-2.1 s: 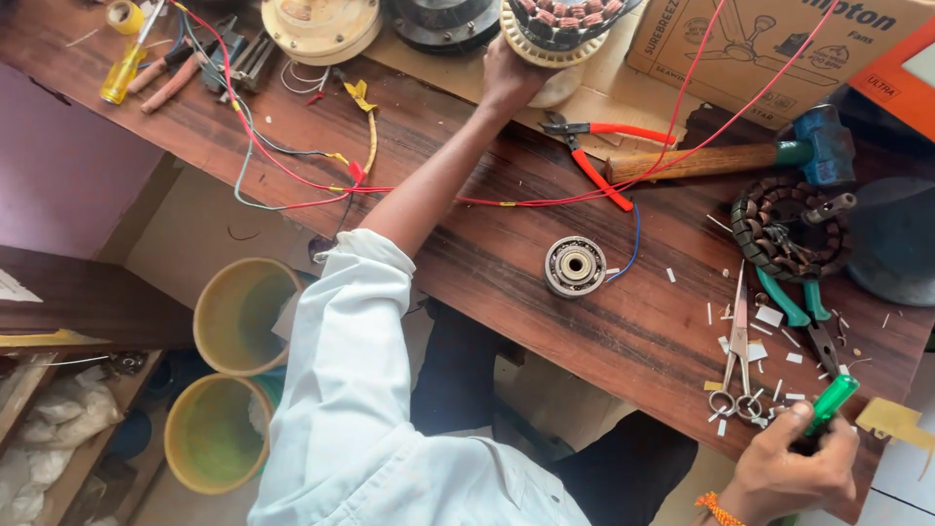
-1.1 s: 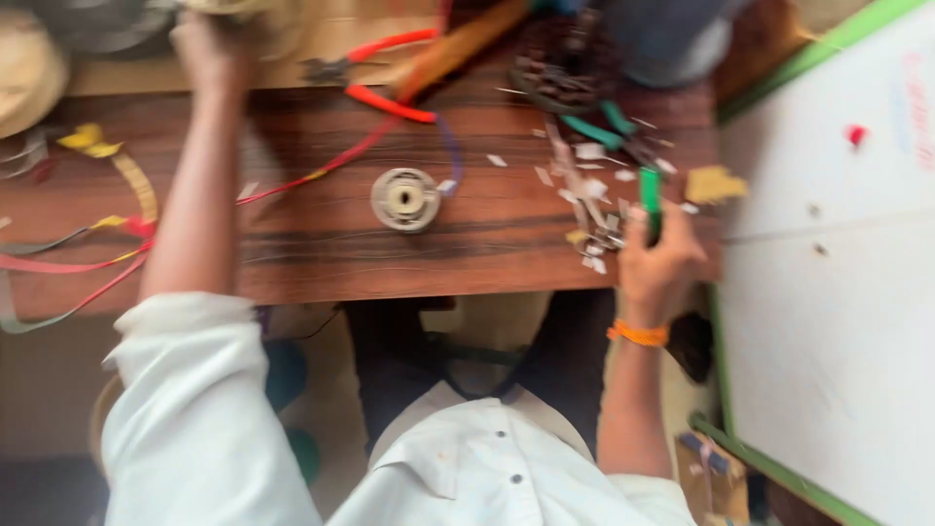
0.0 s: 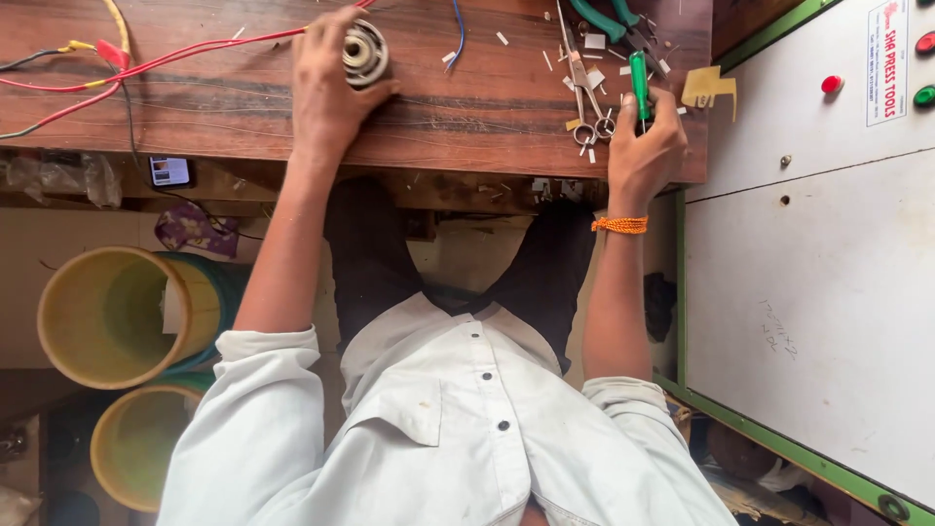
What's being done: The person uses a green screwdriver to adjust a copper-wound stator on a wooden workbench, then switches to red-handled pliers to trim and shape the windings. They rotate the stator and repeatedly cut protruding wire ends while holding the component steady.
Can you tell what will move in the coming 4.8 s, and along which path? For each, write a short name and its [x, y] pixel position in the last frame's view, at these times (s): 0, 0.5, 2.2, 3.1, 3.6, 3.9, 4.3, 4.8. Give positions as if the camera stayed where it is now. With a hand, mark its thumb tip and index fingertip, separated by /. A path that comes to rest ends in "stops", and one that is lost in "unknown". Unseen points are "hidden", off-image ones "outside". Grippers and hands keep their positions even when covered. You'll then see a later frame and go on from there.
green-handled screwdriver: [641, 99] [524, 81] [485, 48] stops
dark copper-wound stator with shaft: outside outside outside [427, 59] [434, 67] [438, 71] [437, 70] [455, 76]
round metal ball bearing stack: [359, 53] [298, 12] [210, 27] stops
left hand: [398, 84]/[354, 5] [342, 32]/outside [283, 59]/[270, 48] [387, 98]/[380, 81] [421, 119]/[416, 78] [438, 117]/[430, 87] [442, 119]/[438, 82] [443, 83]/[445, 63]
right hand: [631, 101]/[642, 96] [540, 90]/[552, 74] outside [437, 46]/[443, 27] [451, 86]/[443, 75] [433, 116]/[444, 73] [447, 99]/[452, 86] [478, 70]/[479, 80]

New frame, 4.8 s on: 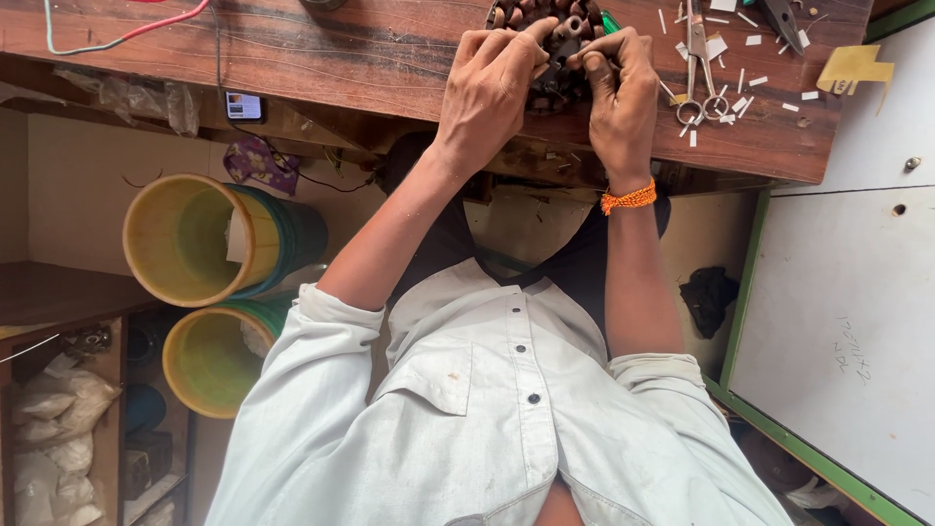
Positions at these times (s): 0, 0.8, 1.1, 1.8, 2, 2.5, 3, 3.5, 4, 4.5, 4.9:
dark copper-wound stator with shaft: [552, 51] [573, 72] [587, 62] [577, 53] [577, 48] [570, 47] [584, 59] [575, 53] [581, 52] [596, 51] [595, 46]
left hand: [540, 59]/[546, 38] [562, 82]/[559, 80] [577, 73]/[574, 70] [533, 54]/[531, 48] [549, 89]/[550, 72] [600, 196]/[607, 133] [594, 45]/[600, 15] [582, 72]/[582, 10] [568, 139]/[595, 61] [579, 133]/[612, 67] [585, 133]/[599, 39]
right hand: [582, 49]/[580, 58] [673, 63]/[665, 58] [667, 92]/[658, 89] [810, 41]/[814, 15] [625, 121]/[621, 102] [777, 199]/[760, 192] [819, 82]/[852, 61] [559, 80]/[601, 59] [598, 81]/[621, 74] [603, 82]/[624, 81] [607, 42]/[625, 44]

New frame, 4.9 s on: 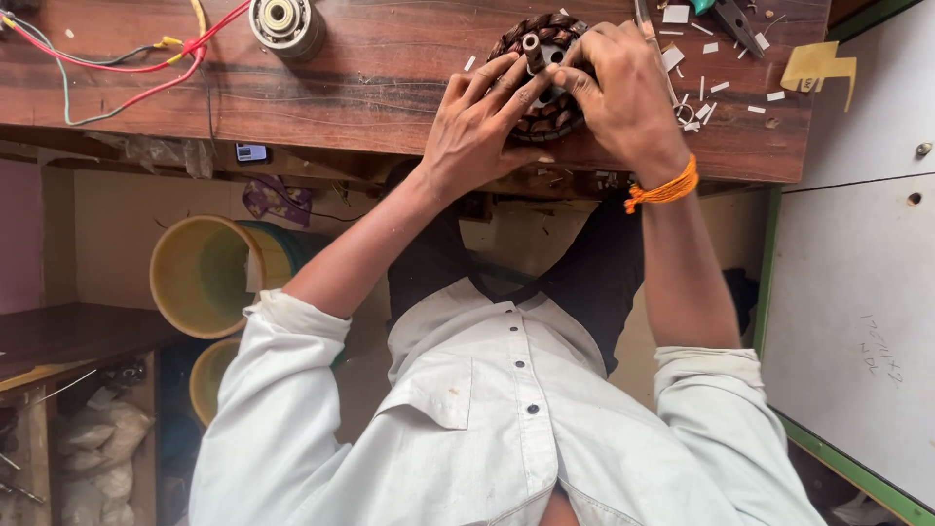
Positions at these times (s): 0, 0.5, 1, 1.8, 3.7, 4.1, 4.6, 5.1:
dark copper-wound stator with shaft: [544, 76] [549, 67] [549, 62] [570, 60] [549, 35] stops
left hand: [549, 155]/[547, 68] [546, 141]/[558, 77] [556, 140]/[559, 61] [560, 136]/[576, 67] [381, 78]/[392, 112] [332, 33]/[378, 54] [295, 73]/[361, 68] outside
right hand: [553, 71]/[573, 70] [561, 86]/[576, 74] [561, 68]/[576, 75] [586, 68]/[597, 81] [472, 181]/[472, 185] [468, 197]/[470, 194] [523, 221]/[520, 212] [696, 235]/[679, 241]

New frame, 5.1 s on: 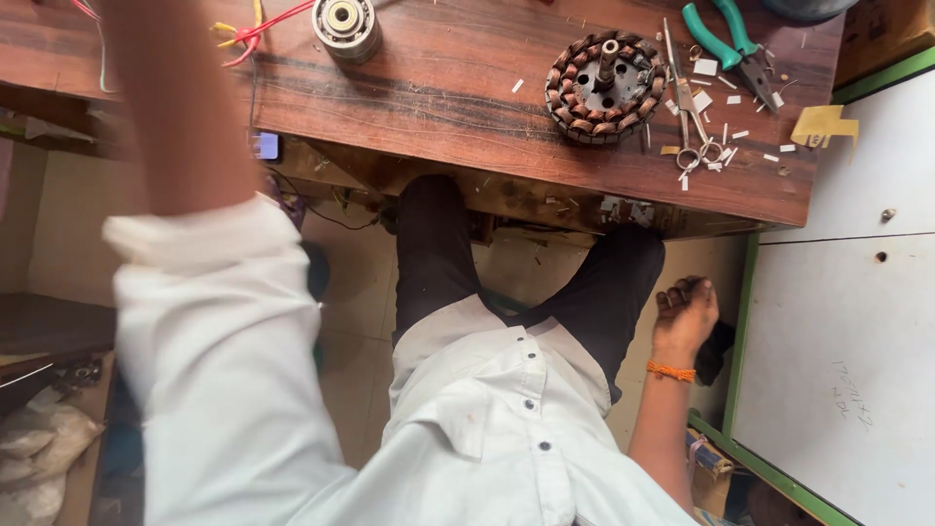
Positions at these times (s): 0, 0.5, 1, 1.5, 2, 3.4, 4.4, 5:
left hand: [336, 2]/[356, 6] [316, 370]/[353, 287] [474, 166]/[476, 174] [487, 129]/[489, 142] [486, 83]/[483, 93] [488, 76]/[487, 90] [496, 77]/[493, 90] [498, 79]/[490, 97]
right hand: [706, 279]/[690, 284] [666, 283]/[653, 287] [644, 245]/[635, 247] [574, 234]/[570, 228] [505, 245]/[501, 246] [500, 222]/[505, 203] [505, 223]/[499, 227] [508, 228]/[502, 230]

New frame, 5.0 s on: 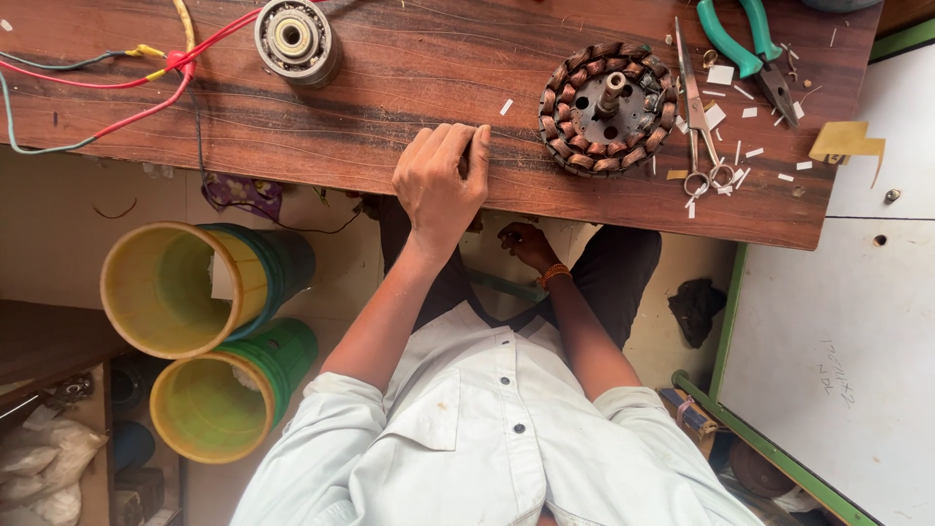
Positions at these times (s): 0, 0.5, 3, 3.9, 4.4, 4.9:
dark copper-wound stator with shaft: [608, 108] [608, 108] [608, 108] [598, 125] [549, 124] [539, 139]
red-handled cutting pliers: hidden hidden outside [561, 300] [555, 306] [553, 275]
left hand: [485, 125]/[477, 143] [483, 129]/[477, 144] outside [625, 162]/[606, 59] [589, 107]/[576, 59] [583, 152]/[574, 101]
right hand: [499, 232]/[492, 233] [502, 235]/[495, 237] [509, 240]/[504, 228] [581, 346]/[569, 318] [591, 339]/[571, 317] [586, 312]/[560, 286]

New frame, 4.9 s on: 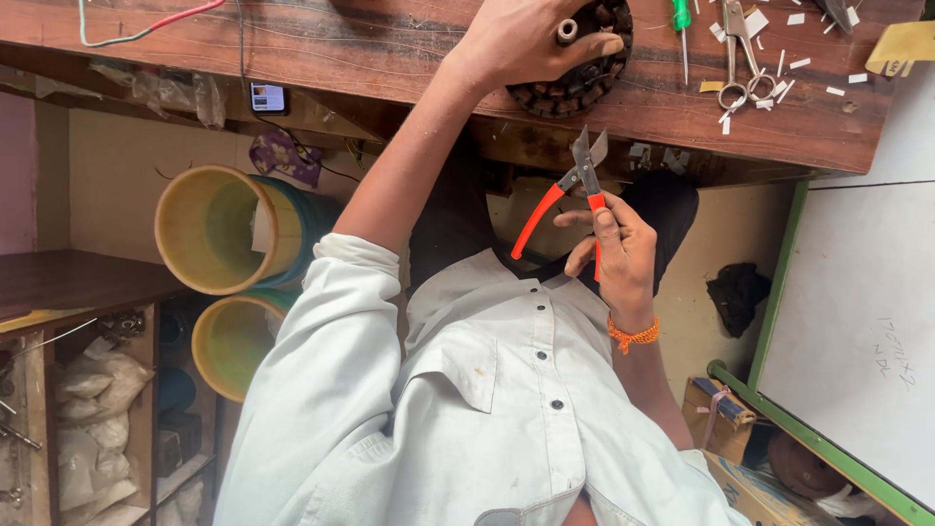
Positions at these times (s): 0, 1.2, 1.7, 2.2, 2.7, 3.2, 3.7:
dark copper-wound stator with shaft: [567, 51] [573, 56] [582, 50] [579, 50] [583, 49] [575, 41] [570, 27]
red-handled cutting pliers: [576, 193] [549, 171] [562, 164] [578, 160] [577, 162] [578, 148] [562, 157]
left hand: [610, 48]/outside [618, 44]/outside [625, 30]/outside [624, 27]/outside [628, 46]/outside [620, 24]/outside [543, 66]/[521, 26]
right hand: [605, 206]/[581, 191] [575, 185]/[551, 189] [586, 173]/[577, 163] [604, 175]/[596, 152] [601, 171]/[611, 158] [602, 166]/[601, 147] [579, 188]/[576, 144]

